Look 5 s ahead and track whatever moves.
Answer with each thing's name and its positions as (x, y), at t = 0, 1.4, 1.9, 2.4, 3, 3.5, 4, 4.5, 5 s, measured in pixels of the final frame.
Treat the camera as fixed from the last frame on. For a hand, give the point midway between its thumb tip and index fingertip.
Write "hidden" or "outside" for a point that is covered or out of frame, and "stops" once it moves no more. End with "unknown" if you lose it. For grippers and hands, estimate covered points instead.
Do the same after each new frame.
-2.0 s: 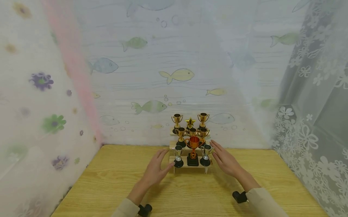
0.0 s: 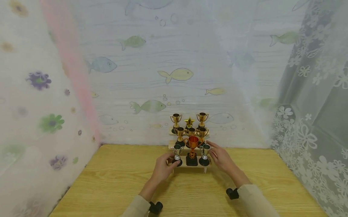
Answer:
small silver trophy: (177, 155) (174, 154) (169, 155) (162, 156) (158, 156) (156, 157) (155, 159) (153, 159) (152, 160)
left hand: (177, 160) (175, 159) (169, 159) (162, 160) (158, 160) (157, 161) (156, 162) (154, 163) (152, 163)

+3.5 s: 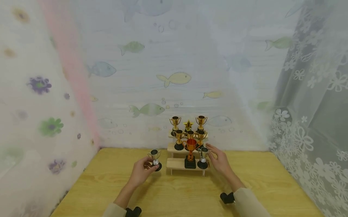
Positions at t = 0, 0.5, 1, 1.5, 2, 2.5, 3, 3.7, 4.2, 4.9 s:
left hand: (156, 163) (155, 165) (153, 166) (151, 166) (150, 167) (150, 168) (147, 172) (166, 167) (178, 162) (186, 159)

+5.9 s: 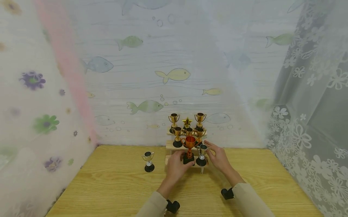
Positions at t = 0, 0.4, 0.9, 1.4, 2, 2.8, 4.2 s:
orange trophy with square black base: (189, 150) (189, 151) (187, 151) (184, 151) (177, 153) (167, 157) (152, 163)
left hand: (190, 156) (189, 156) (187, 157) (185, 158) (179, 160) (168, 164) (154, 170)

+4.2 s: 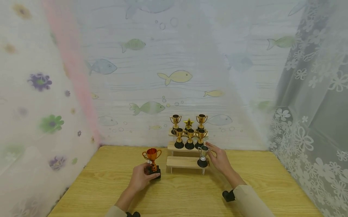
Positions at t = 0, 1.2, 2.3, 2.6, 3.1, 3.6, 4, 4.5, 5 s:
left hand: (155, 170) (159, 167) (166, 168) (178, 168) (191, 164) (197, 161) (200, 160) stops

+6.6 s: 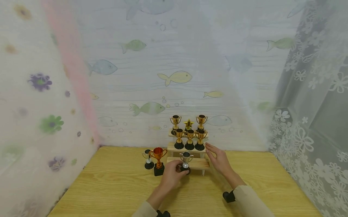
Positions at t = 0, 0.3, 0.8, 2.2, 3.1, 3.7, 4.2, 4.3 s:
small silver trophy: (185, 163) (180, 165) (169, 168) (146, 171) stops
left hand: (186, 168) (180, 170) (170, 174) (146, 176) (142, 177) (157, 173) (172, 155) (173, 152)

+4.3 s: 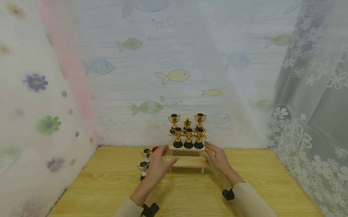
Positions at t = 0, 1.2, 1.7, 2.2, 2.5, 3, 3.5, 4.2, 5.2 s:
small gold trophy: (178, 137) (178, 137) (178, 138) (178, 138) (178, 137) (177, 134) (176, 137) (180, 153) (197, 171)
left hand: (172, 151) (177, 141) (177, 140) (178, 140) (178, 141) (178, 139) (177, 140) (182, 157) (197, 176)

